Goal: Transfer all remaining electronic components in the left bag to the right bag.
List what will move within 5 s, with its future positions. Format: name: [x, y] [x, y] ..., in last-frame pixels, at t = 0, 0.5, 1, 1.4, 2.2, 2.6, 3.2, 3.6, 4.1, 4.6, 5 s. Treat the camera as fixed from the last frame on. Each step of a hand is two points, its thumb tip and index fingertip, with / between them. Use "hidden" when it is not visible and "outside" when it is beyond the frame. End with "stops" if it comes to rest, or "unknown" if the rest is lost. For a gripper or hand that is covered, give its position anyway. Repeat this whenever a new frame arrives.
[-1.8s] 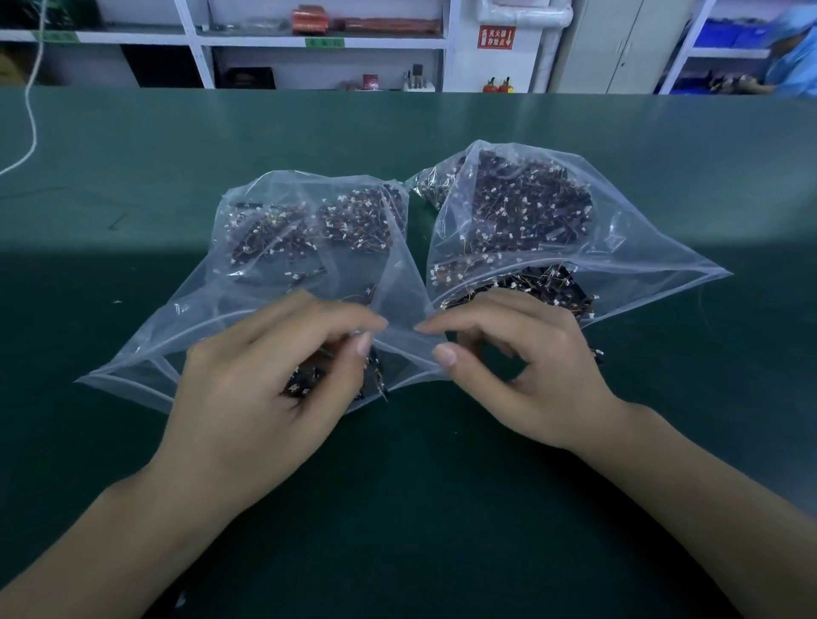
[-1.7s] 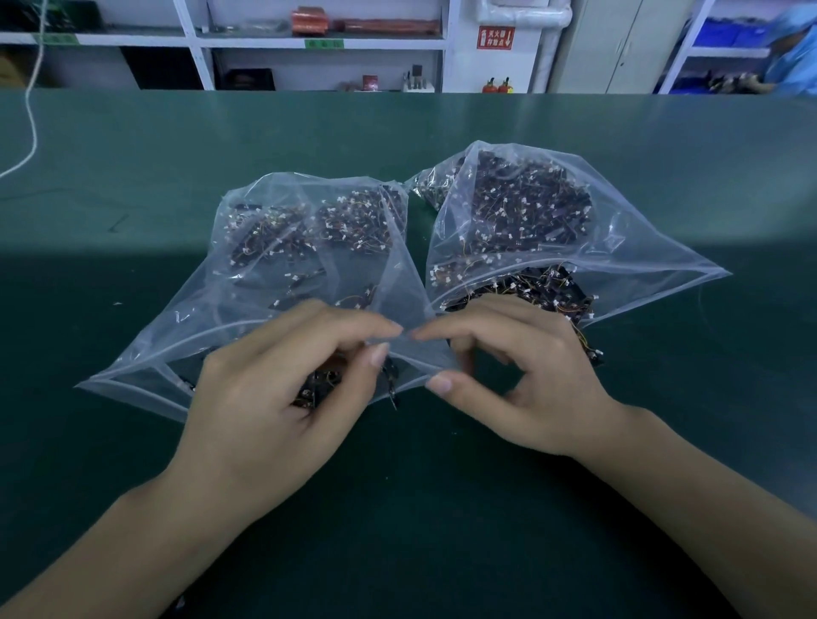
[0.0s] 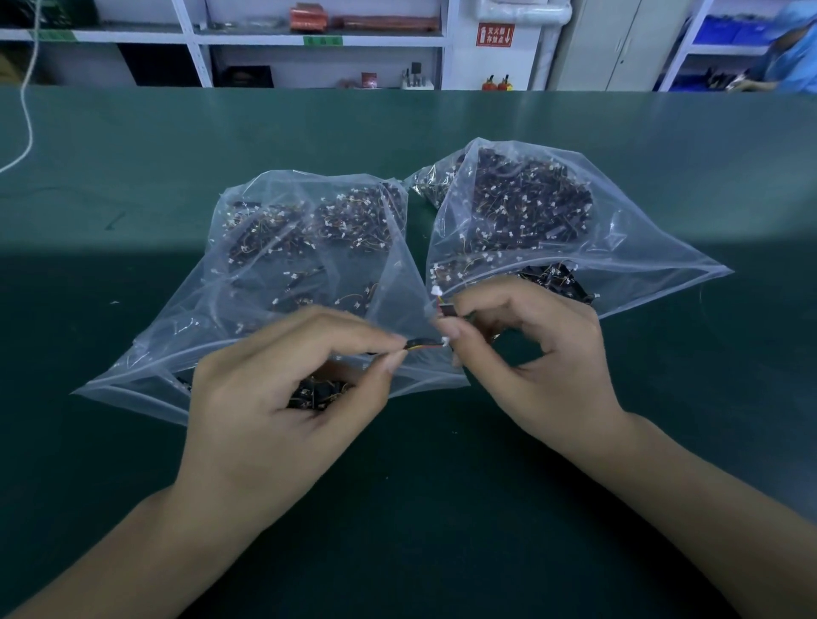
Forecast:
small black component with orange wires and white plug: hidden [408, 329] [404, 327] [409, 333] [409, 339] [412, 339] [497, 277] [515, 275] hidden hidden hidden

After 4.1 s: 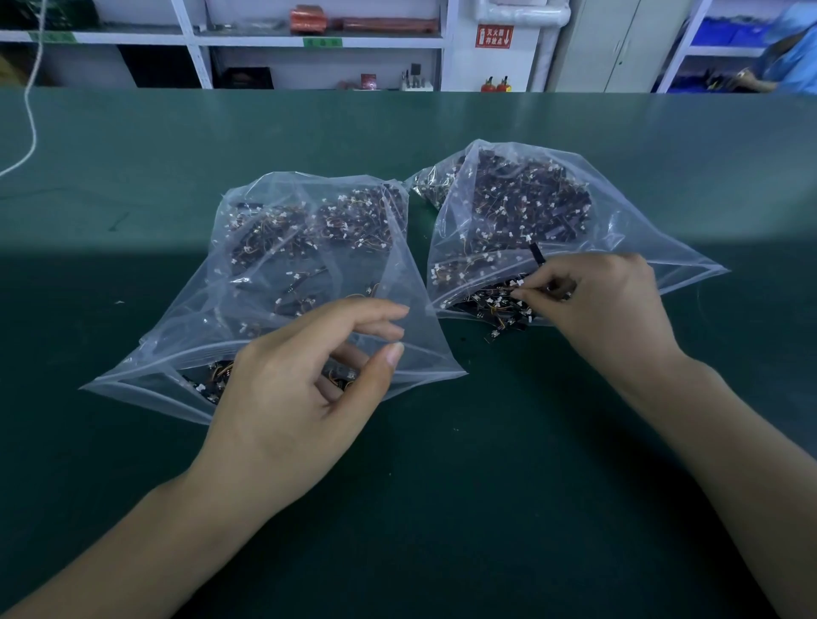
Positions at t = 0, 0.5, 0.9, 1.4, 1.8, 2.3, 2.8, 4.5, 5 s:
left hand: [384, 350]/[397, 312] [387, 349]/[397, 313] [386, 347]/[400, 311] [396, 353]/[396, 333] [396, 349]/[388, 338] [397, 351]/[394, 347] [396, 356]/[399, 353] unknown
right hand: [519, 296]/[527, 295] [540, 280]/[525, 283] [485, 311]/[452, 312] [438, 341]/[434, 333] [438, 329]/[439, 328] [438, 335]/[437, 338] [437, 337]/[438, 341] unknown

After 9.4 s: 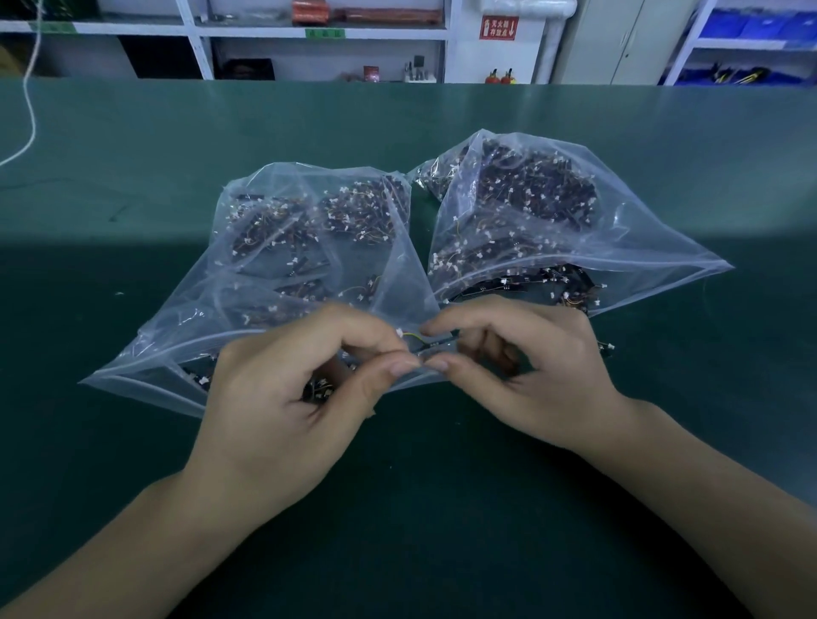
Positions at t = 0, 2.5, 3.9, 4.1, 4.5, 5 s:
left hand: [402, 348]/[398, 350] [366, 349]/[336, 372] unknown
right hand: [439, 337]/[439, 317] [519, 289]/[504, 284] [422, 351]/[419, 315] [412, 372]/[421, 339] [436, 333]/[422, 333] [431, 331]/[432, 319]

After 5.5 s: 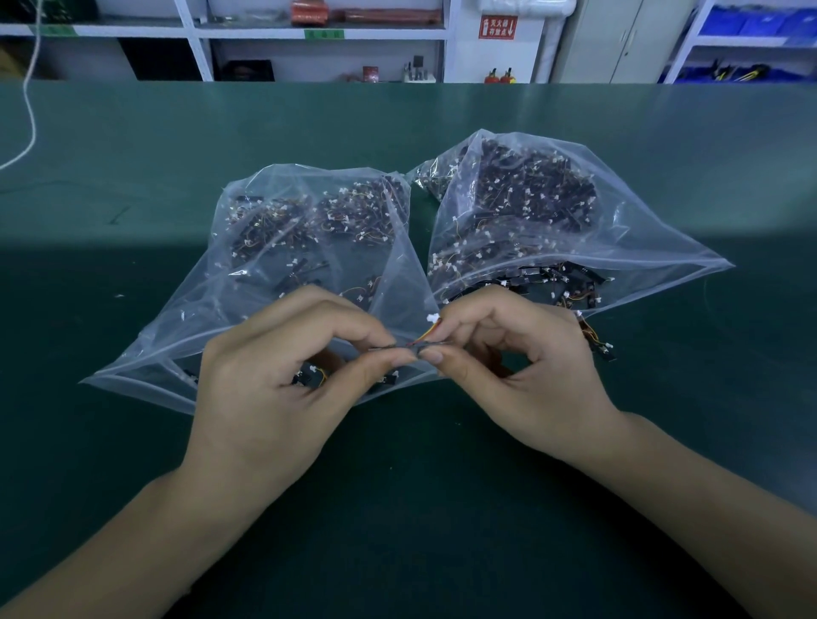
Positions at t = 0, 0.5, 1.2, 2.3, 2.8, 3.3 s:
left hand: [404, 345]/[390, 345] [401, 347]/[385, 349] [385, 340]/[377, 367] [368, 361]/[369, 365] [341, 318]/[371, 303] [389, 343]/[401, 348]
right hand: [427, 339]/[434, 331] [428, 342]/[435, 336] [515, 278]/[513, 281] [482, 315]/[459, 323] [456, 329]/[431, 323] [471, 307]/[444, 326]

